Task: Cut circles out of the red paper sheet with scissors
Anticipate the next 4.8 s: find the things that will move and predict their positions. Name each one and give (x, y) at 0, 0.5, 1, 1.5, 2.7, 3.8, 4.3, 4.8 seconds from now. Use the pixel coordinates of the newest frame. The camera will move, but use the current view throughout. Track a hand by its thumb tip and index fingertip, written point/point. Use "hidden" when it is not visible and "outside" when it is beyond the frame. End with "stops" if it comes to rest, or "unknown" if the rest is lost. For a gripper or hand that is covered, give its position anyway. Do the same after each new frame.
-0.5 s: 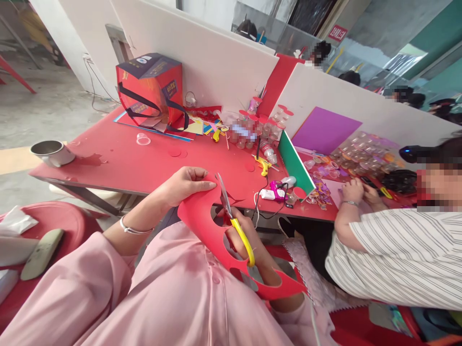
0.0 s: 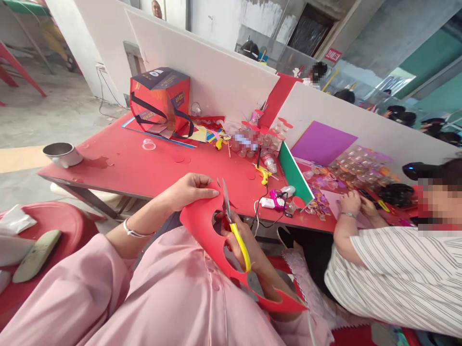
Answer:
red paper sheet with circular cutouts: (209, 234) (204, 235) (201, 232) (201, 231) (201, 232) (199, 231) stops
left hand: (224, 194)/(216, 195) (213, 191)/(210, 193) (207, 197)/(208, 196) (210, 199)/(210, 197) (214, 197)/(213, 199) (214, 201)/(213, 203) (214, 202)/(213, 204) (214, 208)/(210, 208)
right hand: (224, 232)/(217, 220) (217, 229)/(212, 217) (215, 229)/(210, 222) (217, 228)/(211, 219) (219, 230)/(212, 221) (220, 235)/(213, 224) (222, 235)/(215, 226) (227, 238)/(218, 231)

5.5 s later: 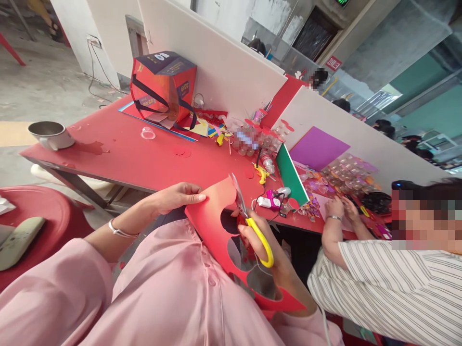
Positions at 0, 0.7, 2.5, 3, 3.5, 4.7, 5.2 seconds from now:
red paper sheet with circular cutouts: (214, 221) (194, 165) (200, 166) (200, 166) (213, 161) stops
scissors with yellow and red handles: (246, 216) (248, 200) (224, 215) (229, 216) (240, 207) hidden hidden
left hand: (209, 199)/(206, 204) (236, 138)/(230, 133) (169, 193)/(163, 188) (235, 189)/(232, 195) (247, 183)/(235, 191) (246, 187)/(241, 194) (246, 187)/(240, 195)
right hand: (239, 225)/(234, 217) (240, 203)/(239, 196) (220, 215)/(221, 213) (222, 214)/(223, 219) (236, 200)/(233, 201) unknown

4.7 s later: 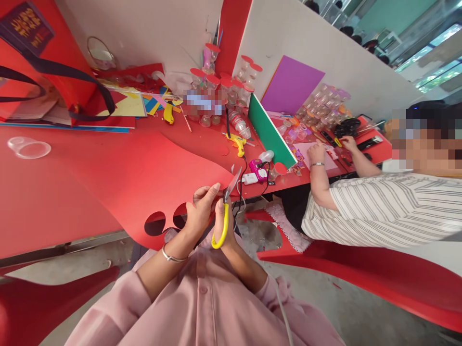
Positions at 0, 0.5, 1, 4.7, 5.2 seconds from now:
red paper sheet with circular cutouts: (159, 178) (154, 179) (156, 179) (140, 178) (137, 178)
left hand: (221, 183)/(218, 194) (221, 185)/(217, 195) (221, 186)/(218, 196) (204, 189)/(197, 202) (203, 188)/(200, 195)

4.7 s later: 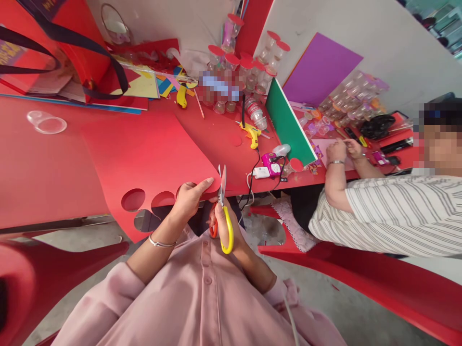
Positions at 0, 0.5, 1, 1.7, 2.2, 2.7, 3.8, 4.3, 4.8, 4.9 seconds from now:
red paper sheet with circular cutouts: (150, 161) (148, 160) (144, 159) (140, 157) (140, 157) (136, 153) hidden (149, 137) (150, 133) (152, 131)
scissors with yellow and red handles: hidden hidden (219, 208) (219, 208) (219, 208) (216, 204) (218, 190) (225, 185) stops
left hand: (213, 179)/(205, 191) (212, 177)/(209, 184) (207, 174)/(202, 184) (206, 173)/(201, 182) (204, 173)/(200, 182) (200, 170)/(197, 179) unknown

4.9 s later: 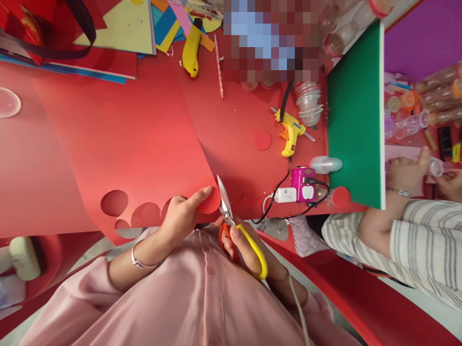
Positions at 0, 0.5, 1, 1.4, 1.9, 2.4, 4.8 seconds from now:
red paper sheet with circular cutouts: (126, 144) (128, 142) (128, 143) (129, 141) (130, 141) (135, 138) (153, 198)
left hand: (215, 187)/(199, 204) (216, 190)/(204, 202) (215, 192)/(207, 201) (213, 192)/(206, 201) (213, 193)/(205, 205) (214, 195)/(206, 207) (254, 276)/(236, 288)
right hand: (230, 224)/(215, 229) (231, 225)/(219, 231) (232, 223)/(220, 228) (230, 224)/(223, 231) (232, 228)/(225, 230) (228, 226)/(222, 227) unknown

